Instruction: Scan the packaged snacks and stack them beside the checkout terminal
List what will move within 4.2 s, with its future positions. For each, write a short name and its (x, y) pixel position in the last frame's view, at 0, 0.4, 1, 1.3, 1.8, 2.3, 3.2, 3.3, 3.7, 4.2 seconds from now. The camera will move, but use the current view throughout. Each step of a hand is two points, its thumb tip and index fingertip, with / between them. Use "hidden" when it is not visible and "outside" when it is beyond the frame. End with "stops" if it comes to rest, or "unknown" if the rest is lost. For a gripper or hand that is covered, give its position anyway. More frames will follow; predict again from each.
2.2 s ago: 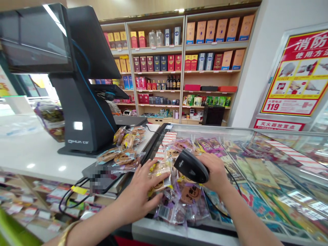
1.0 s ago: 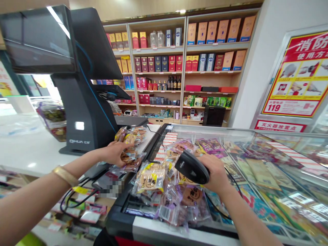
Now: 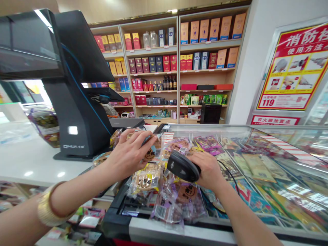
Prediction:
black handheld barcode scanner: (183, 167) (188, 163) (188, 164) (188, 164) (188, 164) (186, 167) (189, 163) (190, 164) (190, 163) (194, 158)
blue-trimmed snack packet: (148, 148) (152, 165) (151, 172) (151, 172) (151, 172) (151, 172) hidden hidden hidden hidden
purple-trimmed snack packet: hidden hidden (127, 164) (130, 165) (124, 144) (146, 153) (156, 167) (157, 169) stops
blue-trimmed snack packet: (101, 160) (101, 160) (101, 160) (101, 160) (101, 160) (101, 160) (101, 160) (101, 160) (109, 155) hidden
left hand: (143, 158)/(158, 140) (150, 173)/(158, 152) (125, 170)/(133, 149) (124, 173)/(135, 160) (123, 150)/(129, 144) (128, 165)/(145, 163) (146, 171)/(156, 165) (147, 185)/(160, 170) (121, 157)/(118, 143) unknown
right hand: (187, 170)/(185, 163) (190, 166)/(190, 161) (190, 165)/(190, 162) (190, 165)/(190, 162) (191, 166)/(190, 162) (187, 171)/(187, 163) (192, 165)/(191, 161) (191, 165)/(191, 162) (192, 165)/(191, 161) (196, 161)/(195, 159)

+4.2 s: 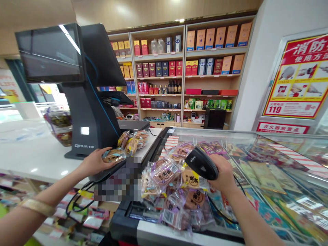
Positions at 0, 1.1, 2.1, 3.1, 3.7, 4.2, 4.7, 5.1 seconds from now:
black handheld barcode scanner: (201, 163) (193, 167) (201, 163) (203, 161) (212, 154) (199, 148) (188, 157) (183, 154)
blue-trimmed snack packet: hidden (169, 147) (169, 163) stops
yellow-trimmed snack packet: (132, 144) hidden (132, 143) (152, 129) (158, 131) (166, 136) (169, 135) (170, 135)
right hand: (203, 166)/(203, 164) (196, 172)/(196, 166) (203, 166)/(202, 161) (202, 164)/(205, 163) (212, 158)/(213, 158) (201, 153)/(202, 150) (190, 163)/(191, 158) (190, 162)/(188, 158)

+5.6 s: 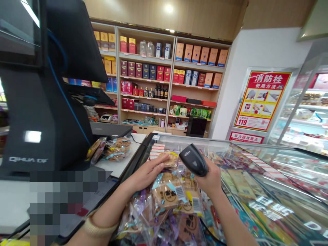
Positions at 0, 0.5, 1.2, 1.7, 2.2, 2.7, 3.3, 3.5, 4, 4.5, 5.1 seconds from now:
black handheld barcode scanner: (193, 160) (193, 162) (192, 162) (189, 164) (186, 170) (190, 170) (190, 167) (190, 168) (182, 171) (186, 168) (188, 169)
purple-trimmed snack packet: (98, 151) (98, 151) (101, 139) (155, 145) (153, 155) (141, 146) (126, 143) (143, 145) (153, 151) (149, 158) (146, 170)
left hand: (165, 165)/(171, 156) (128, 146)/(128, 140) (106, 151)/(107, 142) (152, 152)/(146, 138) (143, 158)/(148, 158) (135, 151)/(130, 147) (134, 152)/(130, 148) (133, 150)/(137, 147) (148, 158)/(149, 148) (143, 159)/(144, 156) (120, 154)/(118, 143)
right hand: (195, 168)/(195, 163) (195, 169)/(195, 165) (195, 168)/(194, 163) (189, 170)/(191, 166) (185, 176)/(188, 172) (187, 176)/(190, 172) (189, 174)/(192, 171) (189, 173)/(191, 170) (186, 179)/(185, 172) (188, 176)/(188, 171) (190, 174)/(190, 170)

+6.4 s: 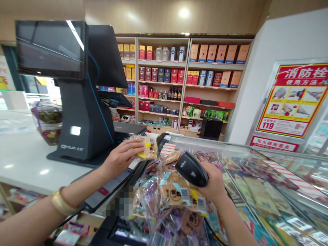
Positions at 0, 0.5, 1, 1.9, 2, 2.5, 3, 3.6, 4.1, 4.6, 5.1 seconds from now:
yellow-trimmed snack packet: (147, 148) (152, 156) (150, 153) (155, 161) (155, 161) (155, 161) (155, 161) hidden hidden hidden hidden
blue-trimmed snack packet: hidden hidden (133, 140) (133, 140) (136, 141) (137, 140) (155, 145) (163, 150) (167, 161) stops
left hand: (137, 154)/(144, 152) (138, 165)/(150, 163) (147, 157)/(150, 152) (145, 148)/(144, 142) (140, 143)/(135, 136) (140, 143)/(133, 135) (150, 153)/(156, 135) (155, 158)/(162, 138) (164, 169)/(164, 151) (140, 145)/(127, 137) (138, 146)/(130, 135)
right hand: (190, 177)/(193, 171) (189, 179)/(189, 171) (192, 175)/(191, 169) (194, 174)/(192, 166) (194, 174)/(193, 167) (194, 174)/(194, 172) (191, 176)/(190, 167) (191, 176)/(190, 170) (195, 171)/(195, 166) stops

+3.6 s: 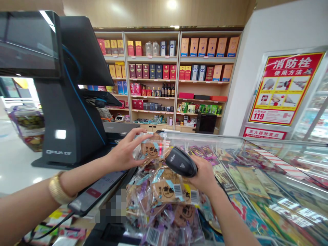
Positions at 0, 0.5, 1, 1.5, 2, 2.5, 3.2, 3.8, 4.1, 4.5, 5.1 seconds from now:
black handheld barcode scanner: (181, 162) (187, 159) (187, 160) (186, 160) (185, 160) (187, 157) (193, 155) (191, 157) (189, 158) (187, 158) (196, 154)
blue-trimmed snack packet: (153, 148) (159, 158) (159, 159) (159, 159) (159, 159) hidden hidden hidden hidden hidden hidden
yellow-trimmed snack packet: hidden (125, 144) (127, 143) (127, 141) (146, 141) (155, 148) (166, 169) stops
blue-trimmed snack packet: hidden hidden hidden hidden hidden hidden (122, 147) (128, 141) (130, 139) (154, 140) (162, 143)
left hand: (147, 156)/(152, 135) (157, 166)/(157, 149) (133, 145)/(119, 137) (131, 146)/(122, 135) (142, 150)/(141, 131) (149, 157)/(150, 136) (149, 154)/(149, 140) unknown
right hand: (184, 171)/(183, 165) (187, 166)/(188, 160) (188, 167)/(188, 163) (187, 168)/(188, 164) (186, 168)/(186, 162) (187, 165)/(188, 159) (194, 163)/(194, 160) (189, 164)/(191, 160) (188, 165)/(190, 161) (184, 166)/(187, 160) (195, 163)/(196, 161)

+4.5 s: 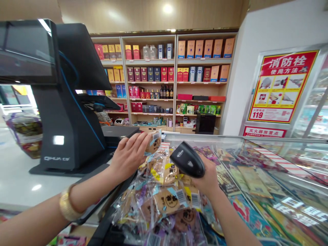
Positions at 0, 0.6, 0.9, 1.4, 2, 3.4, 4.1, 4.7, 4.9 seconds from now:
black handheld barcode scanner: (187, 160) (196, 155) (194, 156) (194, 157) (192, 156) (197, 154) (196, 156) (195, 159) (194, 159)
blue-trimmed snack packet: (153, 143) (160, 145) (168, 156) (166, 160) stops
blue-trimmed snack packet: hidden (123, 153) (123, 153) (124, 152) (125, 151) (167, 146) (167, 154) stops
left hand: (144, 152)/(152, 135) (157, 159)/(154, 136) (166, 163)/(165, 146) (128, 154)/(117, 146) (125, 157)/(118, 148) (162, 158)/(158, 136) unknown
right hand: (184, 168)/(187, 162) (195, 164)/(196, 163) (195, 164)/(196, 162) (194, 164)/(195, 160) (194, 165)/(194, 162) (195, 163)/(197, 162) (196, 165)/(198, 165) (193, 166)/(195, 163) (193, 166)/(194, 161)

